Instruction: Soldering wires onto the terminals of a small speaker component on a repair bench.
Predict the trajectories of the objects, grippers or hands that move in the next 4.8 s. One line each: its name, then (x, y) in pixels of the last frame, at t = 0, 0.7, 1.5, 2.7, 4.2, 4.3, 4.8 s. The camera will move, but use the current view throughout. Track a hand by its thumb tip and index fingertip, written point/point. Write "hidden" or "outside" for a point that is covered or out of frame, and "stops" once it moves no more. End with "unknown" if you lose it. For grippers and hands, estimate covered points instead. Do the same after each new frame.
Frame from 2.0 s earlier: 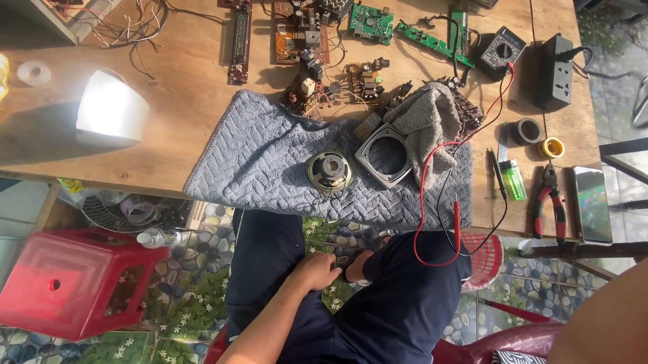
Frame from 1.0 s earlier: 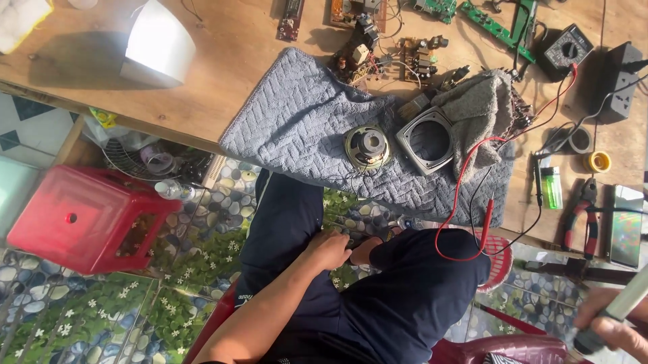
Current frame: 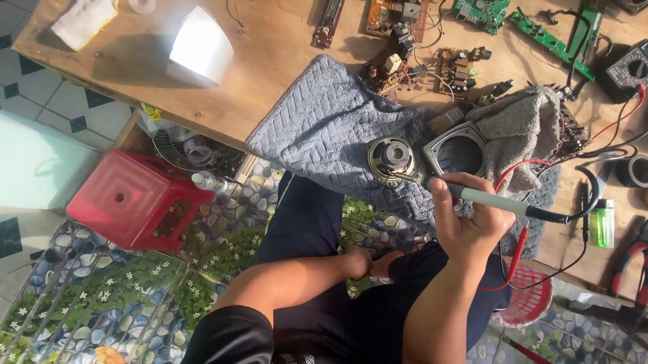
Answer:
left hand: (361, 270)/(357, 265) (355, 179)/(323, 152) (404, 181)/(392, 128) (406, 201)/(387, 128) (404, 179)/(395, 118) (405, 179)/(395, 117) (409, 186)/(396, 118)
right hand: (438, 176)/(442, 177) (437, 170)/(443, 171) (438, 174)/(446, 173) (435, 174)/(442, 173) (453, 179)/(456, 180) (453, 179)/(457, 178) (439, 174)/(446, 175)

